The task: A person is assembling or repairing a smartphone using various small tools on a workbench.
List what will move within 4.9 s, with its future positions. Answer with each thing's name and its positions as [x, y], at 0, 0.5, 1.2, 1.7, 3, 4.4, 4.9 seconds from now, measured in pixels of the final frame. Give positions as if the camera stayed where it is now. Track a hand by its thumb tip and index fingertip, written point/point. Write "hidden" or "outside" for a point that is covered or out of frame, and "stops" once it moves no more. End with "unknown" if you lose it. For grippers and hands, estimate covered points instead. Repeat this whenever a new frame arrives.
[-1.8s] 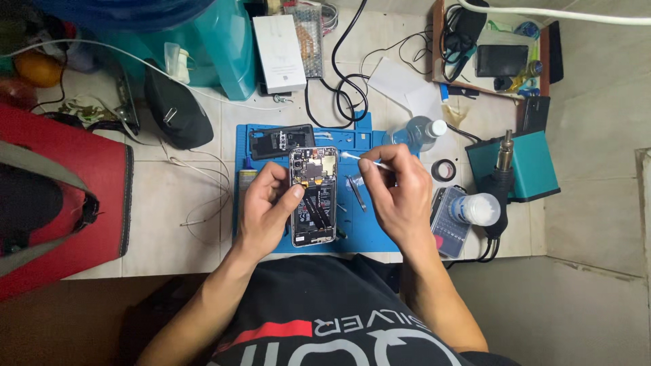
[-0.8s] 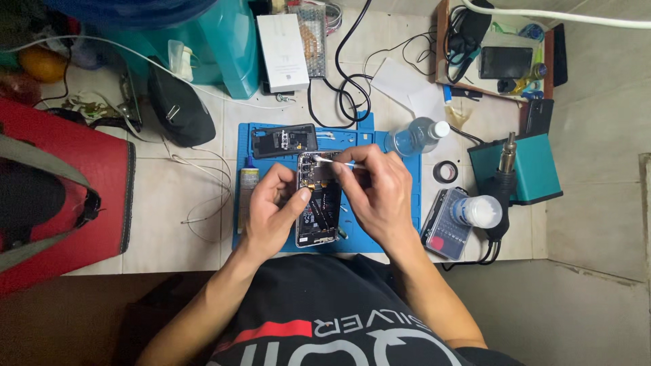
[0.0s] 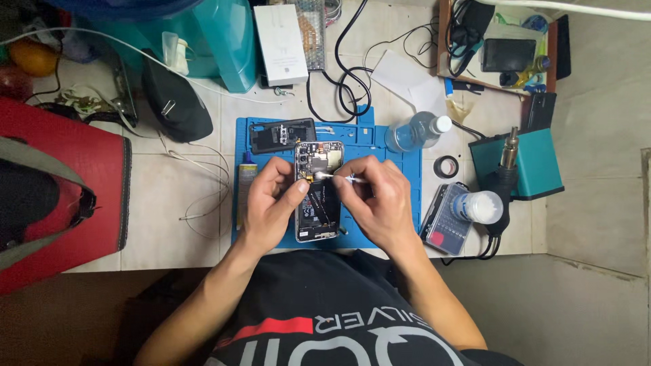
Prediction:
opened smartphone: [318, 192] [316, 193] [312, 190] [309, 193] [325, 192] [328, 203] [328, 202]
white cotton swab: [341, 178] [345, 177] [368, 174] [358, 196] hidden hidden hidden
left hand: [305, 182]/[300, 181] [301, 183]/[297, 182] [298, 181]/[294, 180] [298, 182]/[291, 181] [311, 186]/[306, 184] [314, 196]/[308, 195] [313, 196]/[308, 194]
right hand: [336, 177]/[340, 177] [338, 176]/[341, 177] [365, 168]/[370, 175] [349, 193]/[358, 198] [319, 193]/[341, 157] [327, 191]/[325, 177] [328, 191]/[328, 180]

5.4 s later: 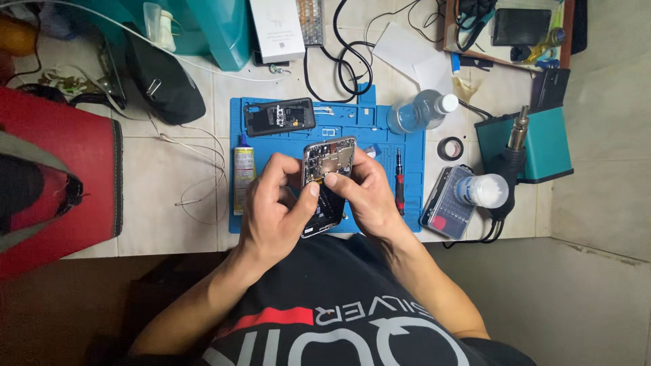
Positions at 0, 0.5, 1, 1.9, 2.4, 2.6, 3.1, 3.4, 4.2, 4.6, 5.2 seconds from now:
opened smartphone: [327, 188] [327, 189] [321, 183] [310, 187] [304, 184] [291, 181] [288, 176] [281, 175] [313, 168] [328, 181] [304, 194]
pink, white and green toothbrush: [333, 207] [333, 207] [333, 207] [333, 207] [333, 207] [333, 207] [333, 207] [325, 199] [352, 187] [359, 196] [341, 190]
left hand: [312, 184]/[305, 178] [311, 176]/[306, 173] [303, 169]/[303, 166] [277, 151]/[329, 157] [270, 150]/[323, 151] [260, 147]/[307, 145] [259, 145]/[296, 140] [251, 147]/[286, 137] [279, 139]/[314, 125] [290, 158]/[331, 142] [275, 165]/[312, 159]
right hand: [324, 175]/[325, 165] [340, 171]/[331, 159] [353, 183]/[341, 184] [342, 185]/[333, 191] [365, 168]/[357, 197] [371, 164]/[364, 182] [367, 183]/[364, 201] [329, 208]/[340, 196] [351, 206]/[363, 193] [353, 207]/[365, 199] [344, 207]/[357, 203]

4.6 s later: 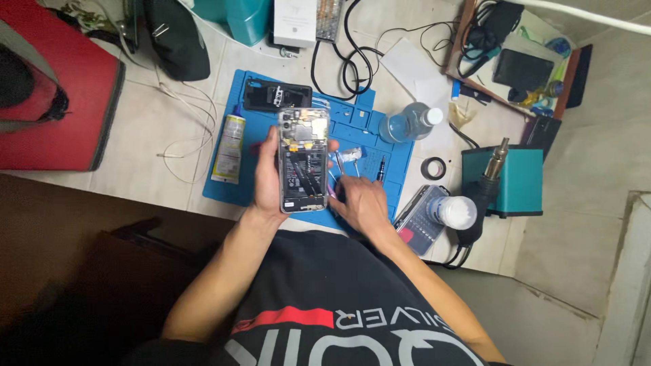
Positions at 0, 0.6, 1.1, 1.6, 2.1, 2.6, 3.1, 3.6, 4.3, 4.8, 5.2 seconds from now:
opened smartphone: [303, 161] [281, 171] [275, 171] [276, 161] [275, 174] [258, 165] [260, 158] [260, 158] [260, 157] [261, 146] [273, 153]
black motherboard cover with camera lenses: [287, 98] [287, 98] [287, 98] [287, 98] [287, 98] [287, 98] [287, 98] [286, 99] [284, 105] [316, 112] [334, 142]
pink, white and green toothbrush: [332, 186] [318, 177] [319, 183] [320, 176] hidden hidden hidden hidden hidden hidden [331, 192]
left hand: [272, 128]/[315, 125] [259, 135]/[296, 141] [263, 136]/[298, 149] [256, 128]/[292, 134] [254, 142]/[286, 142] [236, 137]/[268, 136] [237, 131]/[276, 132] [237, 132]/[274, 133] [236, 128]/[274, 130] [236, 118]/[268, 115] [246, 116]/[289, 119]
right hand: [328, 201]/[342, 196] [319, 198]/[332, 197] [315, 198]/[329, 191] [320, 199]/[335, 198] [318, 173]/[330, 180] [289, 137]/[300, 112] [293, 124]/[301, 113] [291, 121]/[299, 108] [289, 126]/[303, 108] [310, 137]/[335, 120] [347, 154]/[334, 150]

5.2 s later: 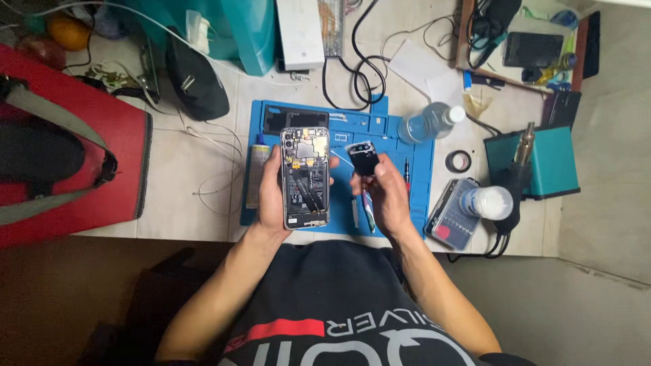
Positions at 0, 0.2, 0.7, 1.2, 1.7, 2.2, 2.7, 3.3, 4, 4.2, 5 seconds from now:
opened smartphone: [305, 178] [307, 183] [312, 184] [312, 186] [310, 186] [308, 181] [304, 183] [322, 186] [329, 192] stops
left hand: [277, 149]/[315, 143] [278, 153]/[316, 148] [285, 154]/[320, 147] [283, 157]/[318, 150] [282, 156]/[319, 153] [283, 154]/[316, 151] [280, 158]/[311, 152] [300, 160]/[332, 160] [308, 187]/[308, 173] [316, 193]/[308, 171] [324, 204]/[307, 171]
right hand: [377, 167]/[362, 165] [378, 167]/[368, 171] [373, 167]/[375, 175] [368, 170]/[377, 167] [367, 174]/[382, 156] [369, 171]/[386, 137] [398, 157]/[387, 157] [341, 184]/[339, 190] [345, 191]/[342, 195] [346, 191]/[344, 195] [332, 209]/[340, 193]

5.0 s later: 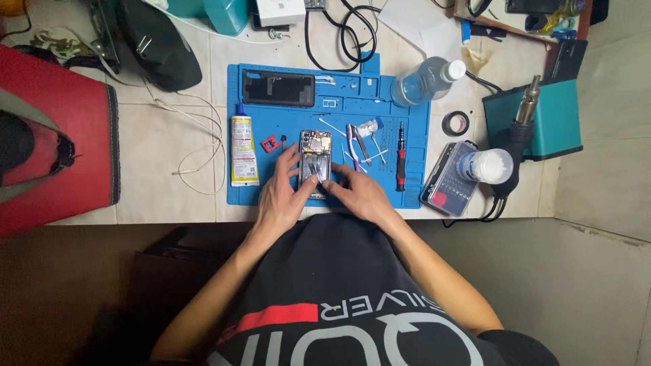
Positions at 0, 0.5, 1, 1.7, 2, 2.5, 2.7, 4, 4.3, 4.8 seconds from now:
black motherboard cover with camera lenses: hidden hidden hidden [349, 180] [328, 157] [320, 160] [310, 158] [298, 163] [307, 179] [311, 181]
white cotton swab: [333, 127] [333, 127] [333, 127] [333, 127] [333, 127] [333, 127] [333, 127] [363, 120] [369, 151] [373, 166]
left hand: [315, 178]/[294, 144] [310, 175]/[292, 147] [306, 175]/[292, 148] [342, 173]/[338, 166] [314, 153]/[311, 154] [331, 185]/[322, 133] [323, 183]/[311, 139] [315, 190]/[302, 137] [324, 206]/[316, 149] [331, 206]/[322, 153]
right hand: [323, 183]/[331, 166] [323, 183]/[332, 164] [328, 184]/[335, 163] [375, 127]/[314, 130] [367, 139]/[329, 145] [342, 157]/[339, 171] [344, 143]/[343, 157] [356, 127]/[351, 112] [363, 157]/[372, 147] [356, 167]/[364, 166]

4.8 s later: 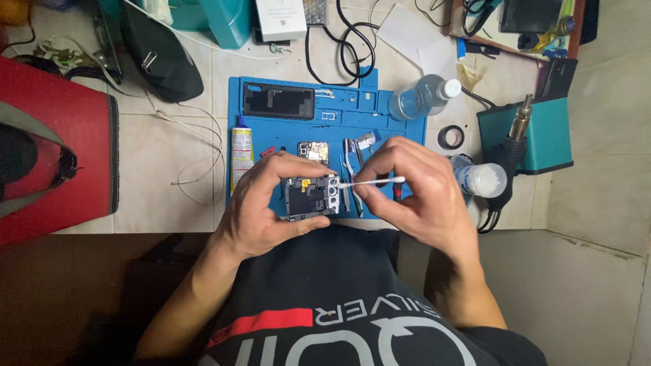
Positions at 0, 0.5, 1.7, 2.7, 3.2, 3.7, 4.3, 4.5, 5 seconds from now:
white cotton swab: [371, 182] [366, 186] [361, 185] [360, 188] [364, 193] [361, 184] [389, 191] [373, 203] [364, 203]
right hand: [354, 184]/[363, 182] [348, 186]/[359, 185] [345, 177]/[356, 190] [344, 186]/[354, 191] [344, 187]/[359, 195] [344, 185]/[353, 194] [366, 193]/[371, 195] [347, 203]/[358, 206] [343, 199]/[356, 204]

